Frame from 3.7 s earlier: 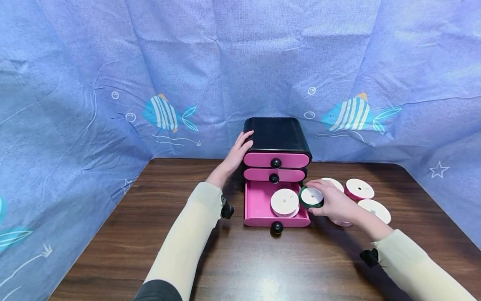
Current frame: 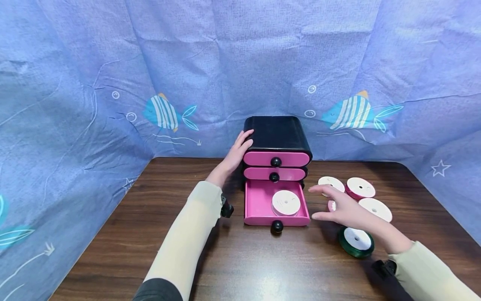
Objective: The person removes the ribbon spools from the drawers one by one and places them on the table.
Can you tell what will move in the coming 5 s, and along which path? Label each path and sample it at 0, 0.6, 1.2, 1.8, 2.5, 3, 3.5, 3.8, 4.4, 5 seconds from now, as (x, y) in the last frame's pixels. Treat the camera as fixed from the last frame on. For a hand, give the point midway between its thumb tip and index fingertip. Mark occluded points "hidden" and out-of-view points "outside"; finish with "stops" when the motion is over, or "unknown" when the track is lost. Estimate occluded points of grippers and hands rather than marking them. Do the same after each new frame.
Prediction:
white ribbon spool: (286, 202) (286, 202) (286, 202) (285, 202) (285, 202) (289, 198) (303, 198) (322, 204) (381, 222) (398, 238)
right hand: (312, 204) (291, 194) (284, 201) (283, 203) (282, 204) (287, 199) (300, 199) (320, 205) (381, 223) (398, 239)

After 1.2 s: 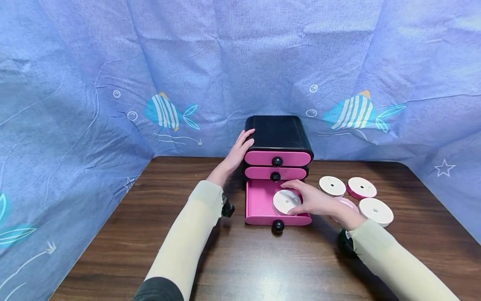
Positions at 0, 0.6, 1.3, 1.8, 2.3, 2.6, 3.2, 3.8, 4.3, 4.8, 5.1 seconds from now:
white ribbon spool: (286, 201) (286, 202) (286, 202) (290, 198) (305, 198) (324, 204) (383, 222) (400, 238) (394, 243) stops
right hand: (285, 201) (284, 203) (283, 204) (288, 198) (301, 199) (322, 205) (383, 223) (401, 239) (394, 244) (392, 240) (383, 224)

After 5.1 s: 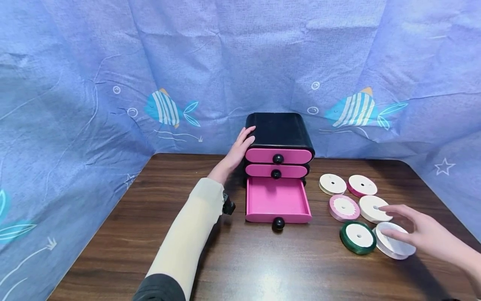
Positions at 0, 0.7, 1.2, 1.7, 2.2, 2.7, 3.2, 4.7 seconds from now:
right hand: (384, 222) (316, 219) (295, 225) (283, 230) (278, 226) (276, 222) (274, 213) unknown

